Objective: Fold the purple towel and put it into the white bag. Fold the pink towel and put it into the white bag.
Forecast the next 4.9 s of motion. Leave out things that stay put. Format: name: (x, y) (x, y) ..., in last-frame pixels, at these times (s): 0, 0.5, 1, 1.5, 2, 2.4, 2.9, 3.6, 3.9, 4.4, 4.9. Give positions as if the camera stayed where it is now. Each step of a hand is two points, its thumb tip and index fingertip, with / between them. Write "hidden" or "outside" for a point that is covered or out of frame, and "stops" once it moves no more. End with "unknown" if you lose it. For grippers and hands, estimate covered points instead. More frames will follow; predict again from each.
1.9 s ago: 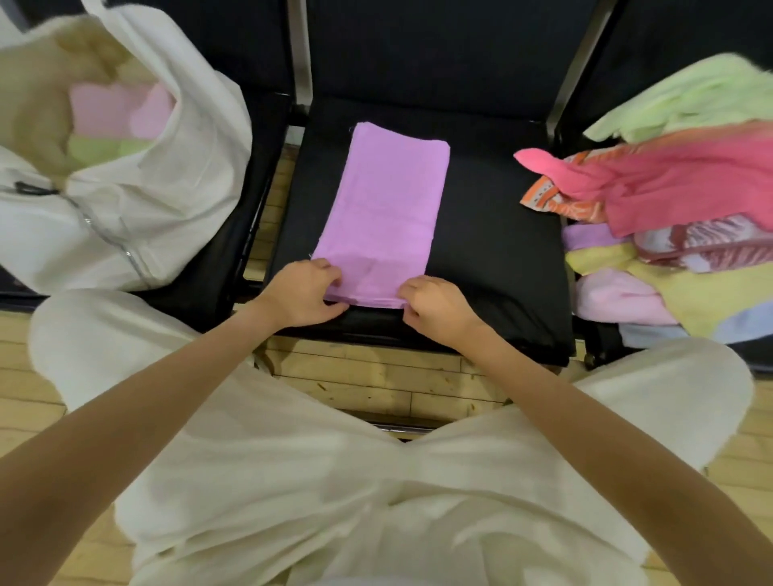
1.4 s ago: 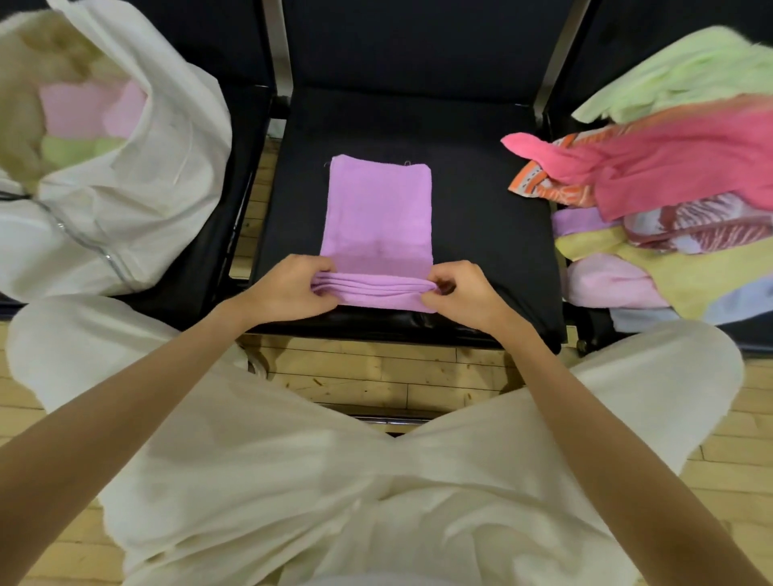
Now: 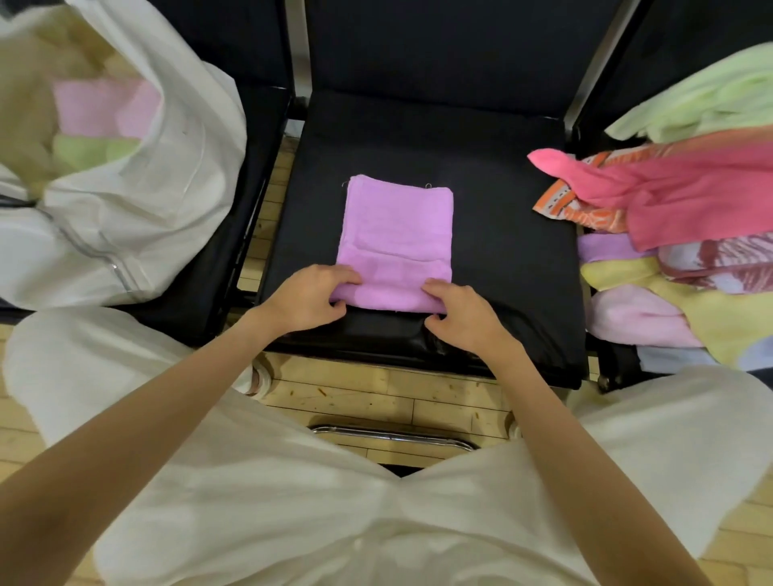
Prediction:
purple towel: (395, 245) (390, 278) (388, 271) (387, 270) (228, 167) (63, 69) (112, 163) (90, 148) stops
bright pink towel: (686, 193) (686, 193) (686, 193) (686, 193) (686, 193) (686, 193) (686, 193) (686, 193) (686, 193) (686, 193) outside
left hand: (342, 302)/(360, 278) (349, 276)/(353, 273) (340, 229)/(321, 206) (354, 261)/(328, 259) (150, 135)/(133, 124) outside (22, 124)/(24, 124) (139, 119)/(123, 91) (334, 125)/(329, 81) (579, 236)/(574, 231) outside
right hand: (436, 316)/(430, 297) (454, 283)/(458, 292) (430, 234)/(435, 223) (420, 258)/(439, 255) (252, 146)/(270, 139) (89, 45)/(87, 18) (126, 142)/(134, 92) (235, 101)/(223, 70) (435, 145)/(441, 100) (703, 259)/(726, 229) outside

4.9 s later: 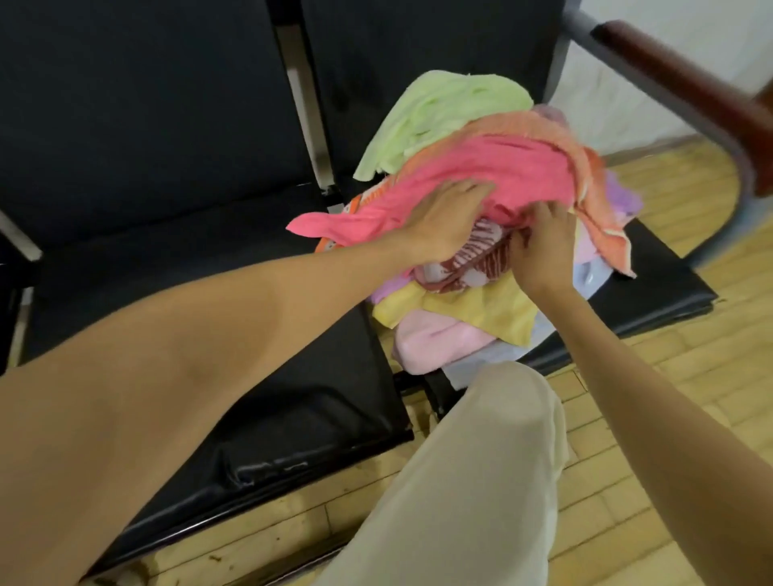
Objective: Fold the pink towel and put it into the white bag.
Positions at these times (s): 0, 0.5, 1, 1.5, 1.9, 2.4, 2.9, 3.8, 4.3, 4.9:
bright pink towel: (483, 175) (470, 189) (369, 210) (222, 282) (109, 345) (230, 384) (247, 366) (219, 327) (172, 359) (176, 358)
orange patterned towel: (543, 128) (543, 128) (543, 128) (543, 128) (543, 128) (459, 212) (458, 197) (466, 181) (446, 190) (446, 190)
left hand: (471, 201)/(491, 178) (428, 226)/(428, 240) (297, 177)/(319, 185) (36, 232)/(82, 231) outside (117, 377)/(142, 370) (324, 338)/(320, 310) (166, 259)/(143, 271) (113, 302)/(90, 322) (100, 325)/(97, 308)
right hand: (522, 236)/(523, 225) (488, 235)/(483, 229) (431, 198)/(423, 177) (341, 248)/(335, 246) (168, 217)/(157, 217) (346, 297)/(337, 272) (427, 199)/(436, 201) (410, 172)/(419, 161) (208, 381)/(215, 342) (205, 291)/(212, 271)

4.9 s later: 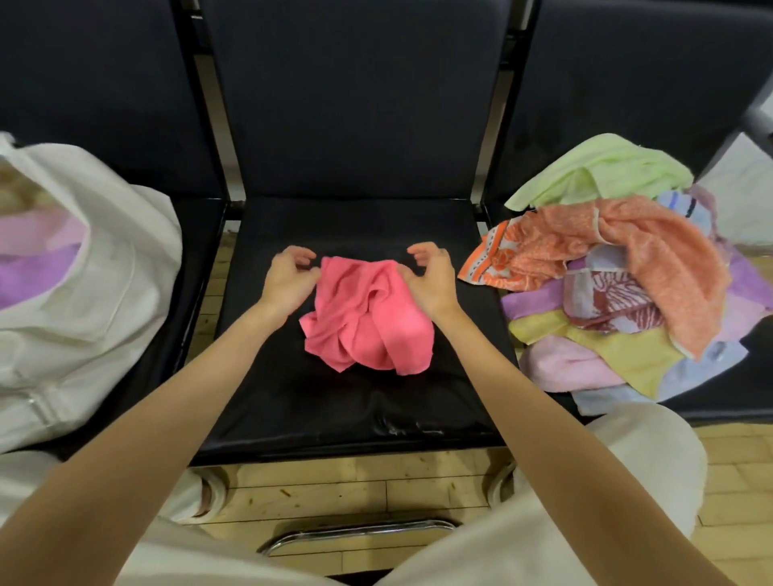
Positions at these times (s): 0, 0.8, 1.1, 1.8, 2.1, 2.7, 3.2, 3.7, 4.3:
bright pink towel: (366, 314) (371, 314) (368, 282) (330, 277) (312, 296) (301, 295) (300, 301) (292, 277) (279, 200)
left hand: (319, 271)/(315, 257) (321, 293)/(318, 295) (327, 154)/(320, 168) (216, 108)/(213, 98) (197, 194)/(200, 186) (163, 203)/(161, 195) (145, 233)/(140, 227) (102, 203)/(97, 202) outside
right hand: (400, 268)/(407, 254) (417, 328)/(423, 327) (454, 278)/(452, 275) (442, 259)/(433, 256) (399, 313)/(380, 322) (355, 332)/(353, 332) (350, 333)/(359, 338) (430, 216)/(430, 219) (486, 107)/(474, 105)

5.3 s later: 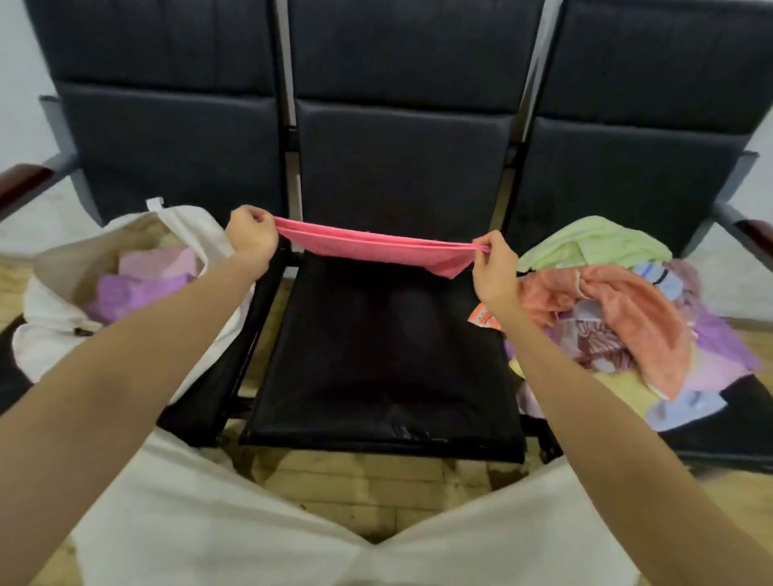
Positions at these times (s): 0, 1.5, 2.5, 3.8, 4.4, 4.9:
bright pink towel: (380, 248) (360, 330) (361, 335) (334, 337) (339, 336) (353, 354)
left hand: (263, 215)/(271, 215) (425, 377)/(422, 374) (389, 388)/(385, 380) (294, 398)/(305, 389) (317, 416)/(308, 391) (322, 378)/(321, 379)
right hand: (485, 257)/(477, 251) (458, 363)/(457, 369) (437, 286)/(435, 287) (360, 387)/(351, 384) (362, 400)/(365, 407) (395, 376)/(406, 383)

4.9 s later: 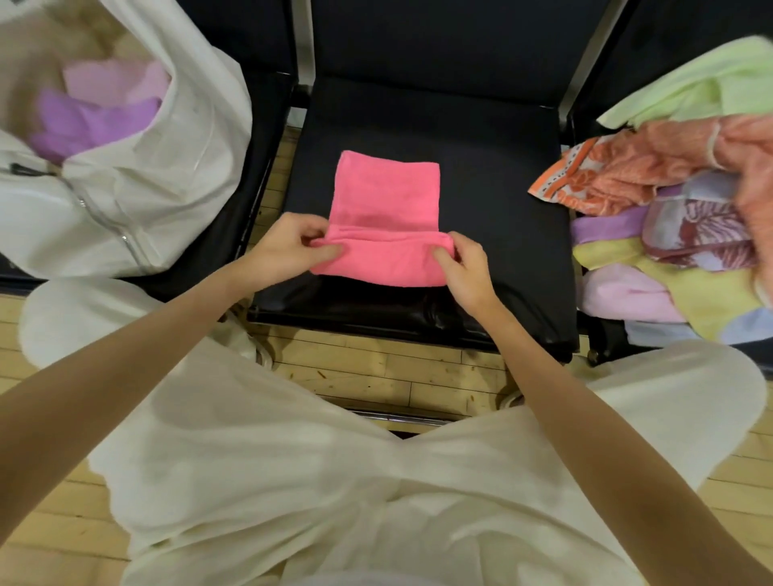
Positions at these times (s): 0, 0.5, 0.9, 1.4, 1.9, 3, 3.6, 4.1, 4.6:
bright pink towel: (384, 222) (386, 216) (385, 214) (385, 213) (391, 235) (378, 225) (64, 20) (55, 51) (97, 63)
left hand: (344, 250)/(343, 251) (344, 216)/(332, 219) (355, 252)/(355, 241) (343, 260)/(350, 249) (350, 211)/(339, 198) (348, 210)/(321, 211) outside (4, 53)/outside (35, 56)/(25, 38)
right hand: (436, 254)/(451, 264) (426, 229)/(439, 236) (419, 252)/(412, 233) (427, 268)/(423, 262) (443, 222)/(443, 227) (422, 224)/(432, 223) (149, 40)/(165, 15) (102, 19)/outside (145, 50)/(117, 17)

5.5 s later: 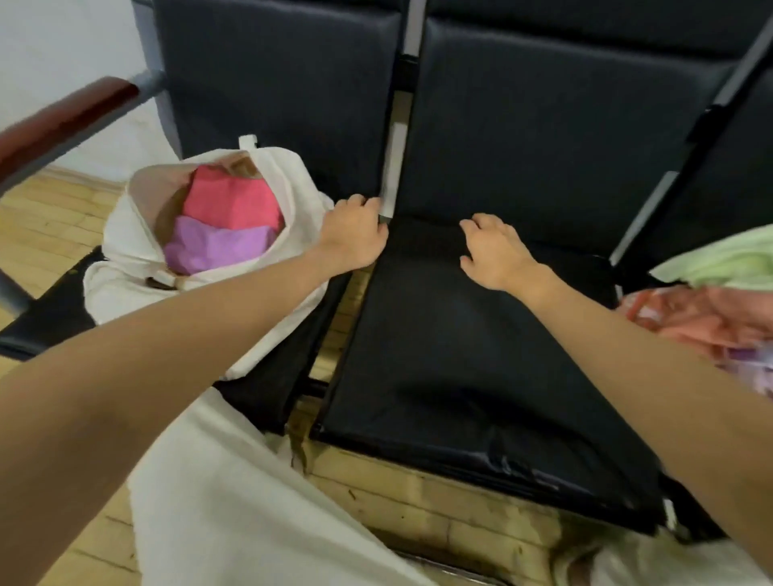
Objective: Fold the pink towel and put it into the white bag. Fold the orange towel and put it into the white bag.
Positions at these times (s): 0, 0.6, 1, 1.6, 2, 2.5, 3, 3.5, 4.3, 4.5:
orange patterned towel: (700, 317) (700, 317) (723, 336) (598, 330) (503, 324) (462, 330) (446, 327) (443, 335) (431, 347) (434, 349)
left hand: (383, 221)/(374, 205) (700, 324)/(695, 287) outside (671, 252)/(671, 243) (493, 273)/(498, 272) (390, 321)/(392, 320) (392, 325)/(387, 312) (551, 344)/(553, 338) (535, 337)/(531, 336) (548, 315)/(540, 318)
right hand: (464, 254)/(466, 217) outside outside outside (578, 367)/(586, 375) (521, 446)/(524, 429) (542, 413)/(547, 416) (562, 408)/(564, 401) (552, 400)/(549, 391) (560, 392)/(557, 381)

